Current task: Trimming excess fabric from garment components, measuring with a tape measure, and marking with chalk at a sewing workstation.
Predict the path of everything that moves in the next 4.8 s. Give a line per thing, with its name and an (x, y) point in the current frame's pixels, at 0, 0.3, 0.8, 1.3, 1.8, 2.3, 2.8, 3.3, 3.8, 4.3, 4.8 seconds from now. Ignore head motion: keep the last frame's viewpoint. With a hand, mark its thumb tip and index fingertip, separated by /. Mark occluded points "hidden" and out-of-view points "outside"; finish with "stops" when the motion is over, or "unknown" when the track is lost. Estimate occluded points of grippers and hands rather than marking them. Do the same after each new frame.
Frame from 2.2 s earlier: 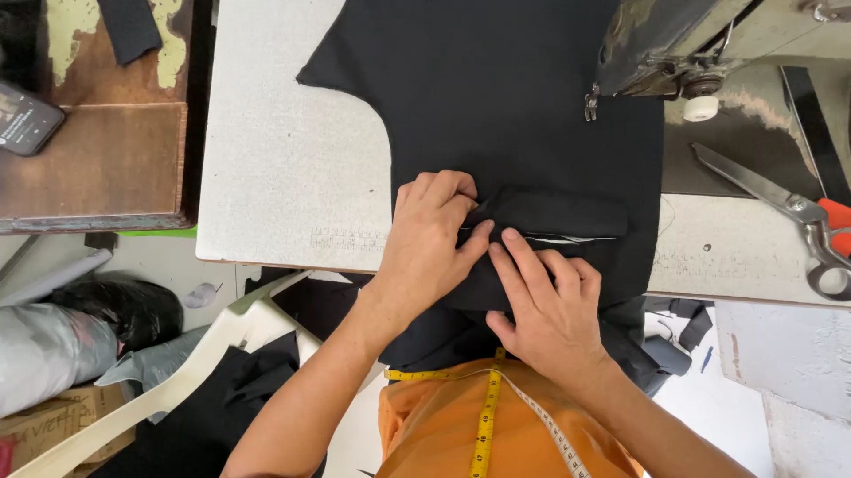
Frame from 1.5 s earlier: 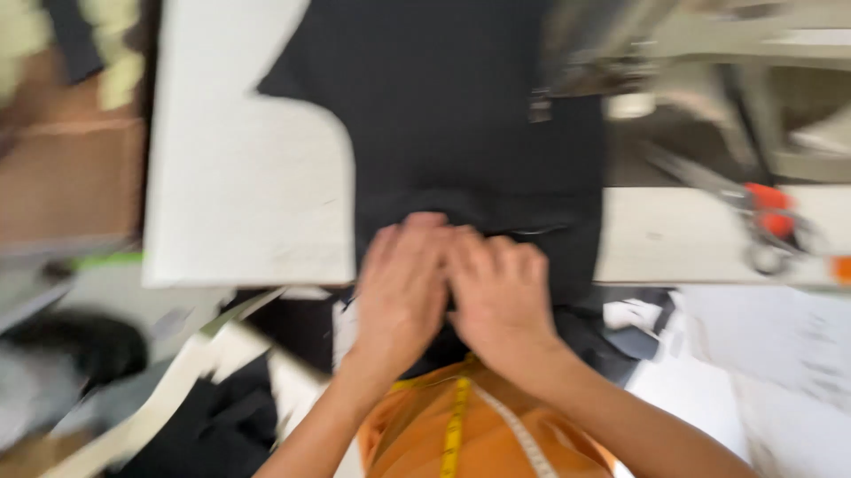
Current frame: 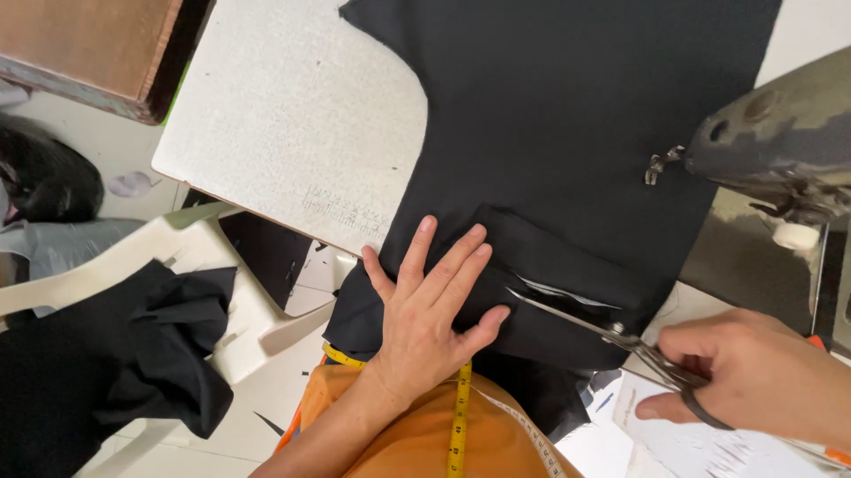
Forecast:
black trouser panel with pocket slit: (558, 166) (555, 168) (552, 168) (549, 167) (550, 168) (552, 175) (599, 212) (599, 221) (595, 204) stops
metal tailor's scissors: (628, 343) (614, 322) (617, 319) (607, 323) (602, 321) (602, 326) (810, 335) (815, 316) stops
left hand: (505, 299)/(489, 247) (505, 296)/(476, 238) (507, 297)/(468, 235) (505, 298)/(454, 231) (507, 298)/(458, 231) (507, 298)/(460, 232) (530, 311)/(528, 290) (544, 288)/(538, 288) (550, 280)/(553, 274) (529, 292)/(533, 284) (536, 264)/(534, 275)
right hand: (646, 414)/(713, 377) (658, 394)/(684, 365) (653, 389)/(697, 351) (633, 392)/(691, 346) (623, 383)/(690, 339) (621, 387)/(697, 357) (752, 368)/(824, 411) (500, 364)/(549, 316) (489, 335)/(538, 295) (504, 346)/(520, 297) (492, 346)/(509, 293)

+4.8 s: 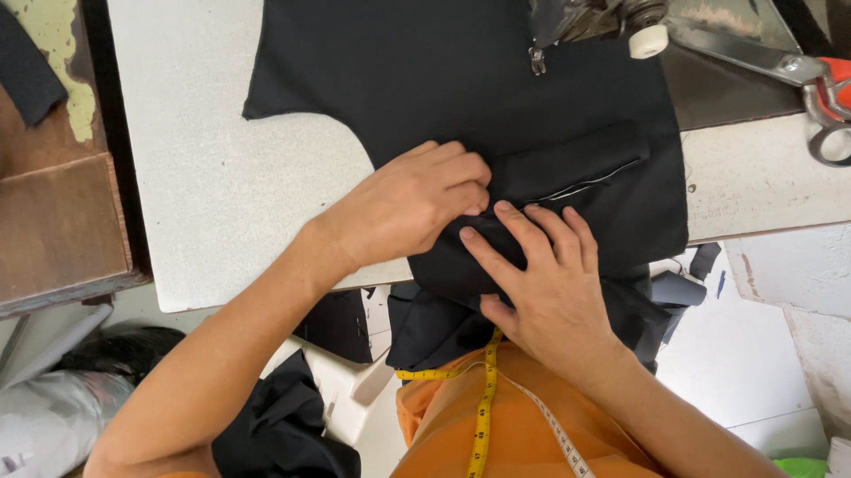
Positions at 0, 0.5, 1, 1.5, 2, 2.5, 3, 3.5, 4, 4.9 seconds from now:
black trouser panel with pocket slit: (485, 113) (480, 108) (479, 116) (470, 122) (455, 132) (450, 139) (448, 142) (449, 144) (450, 142) (409, 138)
metal tailor's scissors: (795, 68) (795, 68) (772, 51) (769, 104) (630, 245) (610, 257) (608, 260) (606, 263) (621, 252) (539, 176)
left hand: (468, 198)/(470, 208) (484, 206)/(468, 212) (483, 245)/(473, 200) (475, 233)/(470, 208) (479, 254)/(463, 214) (473, 255)/(458, 213) (472, 253)/(459, 212) (472, 252)/(457, 210) (470, 253)/(454, 210) (424, 270)/(410, 230)
right hand: (490, 290)/(466, 236) (500, 305)/(494, 249) (748, 62)/(773, 25) (760, 119)/(734, 71) (538, 248)/(559, 230) (514, 257)/(530, 232) (503, 252)/(523, 234) (500, 249)/(521, 238) (526, 246)/(542, 224) (450, 252)/(486, 233)

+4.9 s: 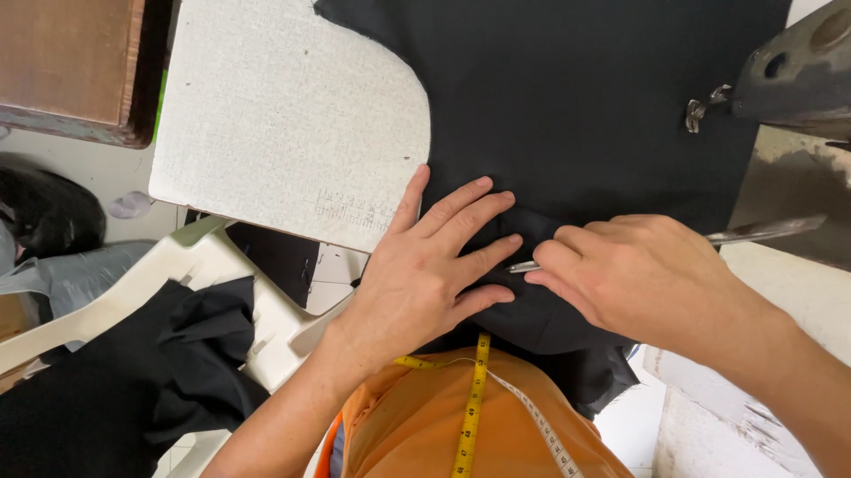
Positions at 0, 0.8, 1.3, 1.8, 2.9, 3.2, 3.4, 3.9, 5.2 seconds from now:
black trouser panel with pocket slit: (572, 146) (577, 154) (587, 205) (386, 86) (611, 310) (611, 302) (611, 301) (614, 299) (589, 282)
metal tailor's scissors: (672, 246) (680, 256) hidden hidden outside outside outside outside outside
left hand: (515, 290)/(517, 242) (521, 291)/(522, 241) (573, 167)/(583, 94) (413, 199)/(419, 210) (609, 236)/(600, 212) (625, 256)/(608, 205) (593, 287)/(626, 209) (623, 185)/(638, 147) (505, 160)/(476, 102)

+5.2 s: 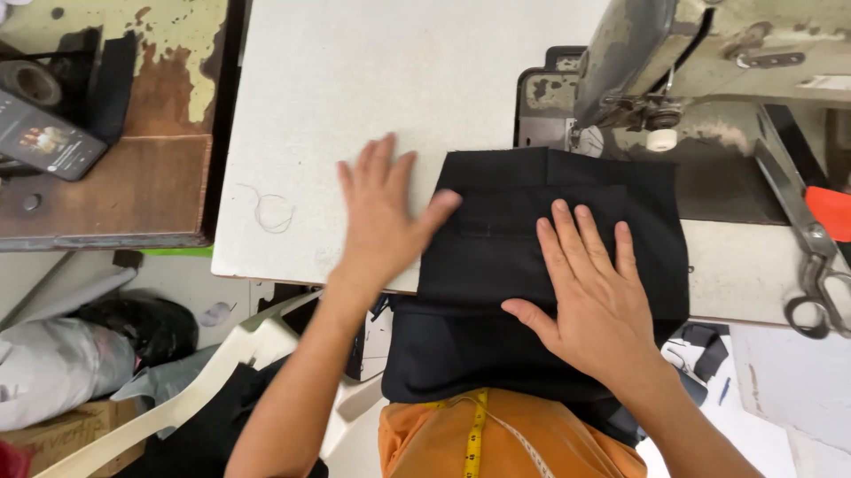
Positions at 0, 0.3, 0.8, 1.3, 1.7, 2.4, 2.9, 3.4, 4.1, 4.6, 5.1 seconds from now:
black trouser panel with pocket slit: (519, 266) (526, 264) (518, 263) (508, 257) (506, 282) (507, 301) (515, 309) (516, 310) (532, 292) (570, 312) (554, 315)
left hand: (439, 194)/(413, 162) (478, 183)/(463, 201) (484, 214)/(488, 154) (495, 190)/(490, 125) (512, 198)/(510, 140) (502, 202)/(510, 151) (497, 214)/(535, 209) (494, 211)/(533, 201) (490, 213)/(480, 216) (575, 269)/(600, 250) (582, 217)/(568, 200)
right hand: (506, 305)/(543, 221) (507, 303)/(546, 220) (505, 282)/(534, 216) (507, 269)/(518, 221) (516, 247)/(519, 211) (503, 225)/(505, 209) (518, 236)/(519, 211) (518, 240)/(519, 233) (585, 203)/(629, 153) (590, 183)/(589, 187) (603, 196)/(596, 185)

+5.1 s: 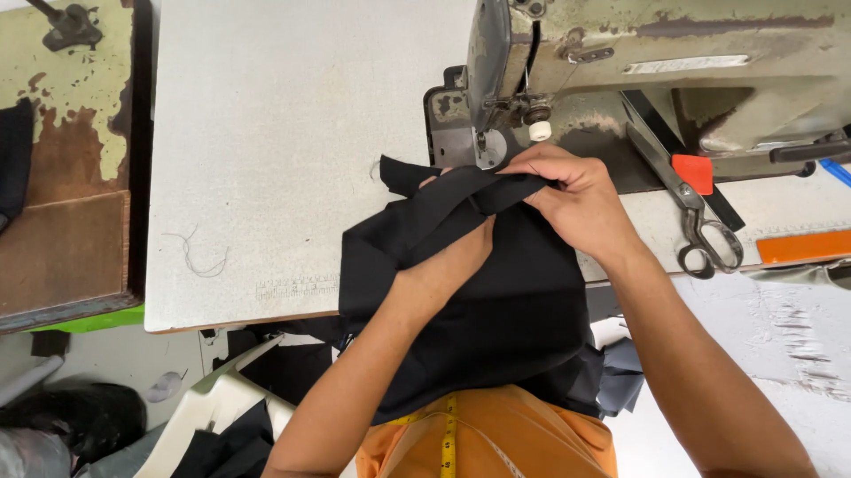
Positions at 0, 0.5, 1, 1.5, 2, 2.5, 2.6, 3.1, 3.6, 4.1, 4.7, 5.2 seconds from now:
black trouser panel with pocket slit: (485, 299) (473, 285) (460, 296) (440, 285) (428, 254) (409, 265) (412, 265) (414, 276) (385, 258) (405, 263) (383, 252) (393, 275)
left hand: (492, 206)/(478, 194) (462, 217)/(468, 186) (418, 219)/(410, 214) (363, 204)/(357, 169) (438, 215)/(430, 190) (440, 196)/(436, 202) (439, 194)/(437, 202) (452, 204)/(441, 201) (383, 190)/(375, 195) (404, 186)/(408, 178) (411, 191)/(388, 203) (416, 211)/(401, 218)
right hand: (505, 185)/(498, 176) (506, 201)/(513, 195) (523, 203)/(519, 197) (464, 218)/(485, 232) (542, 164)/(542, 145) (429, 280)/(437, 237) (424, 295)/(428, 253) (425, 290)/(423, 270) (449, 337)/(468, 287) (509, 316)/(501, 301) (402, 340)/(375, 279) (394, 181)/(400, 124)

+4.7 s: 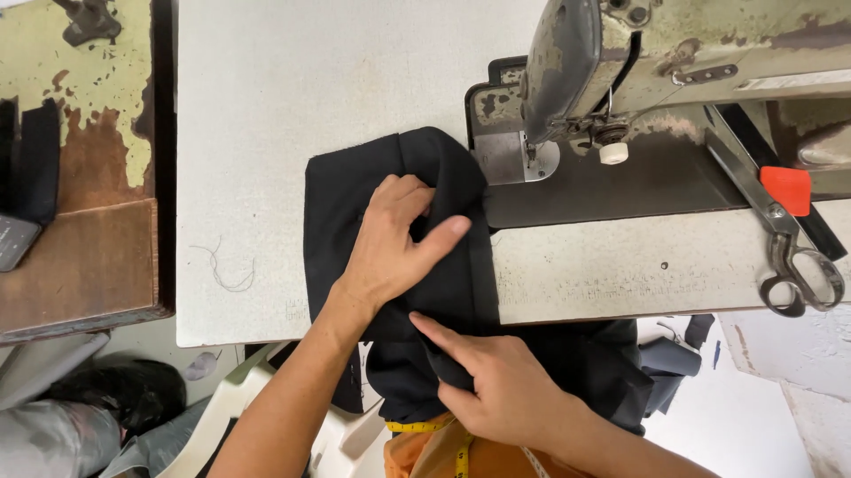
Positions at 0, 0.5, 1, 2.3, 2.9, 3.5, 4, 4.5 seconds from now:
black trouser panel with pocket slit: (425, 285) (438, 314) (451, 300) (449, 311) (460, 297) (458, 300) (467, 277) (459, 269)
left hand: (459, 221)/(431, 228) (462, 238)/(444, 244) (449, 211)/(432, 234) (500, 212)/(466, 224) (492, 209)/(464, 229) (455, 257)/(497, 213) (502, 205)/(520, 199) (501, 200)/(516, 197)
right hand: (445, 381)/(415, 313) (443, 216)/(450, 146) (529, 315)/(543, 319) (494, 270)/(488, 250) (518, 259)/(510, 234) (517, 264)/(505, 233) (541, 267)/(536, 228) (540, 251)/(538, 215)

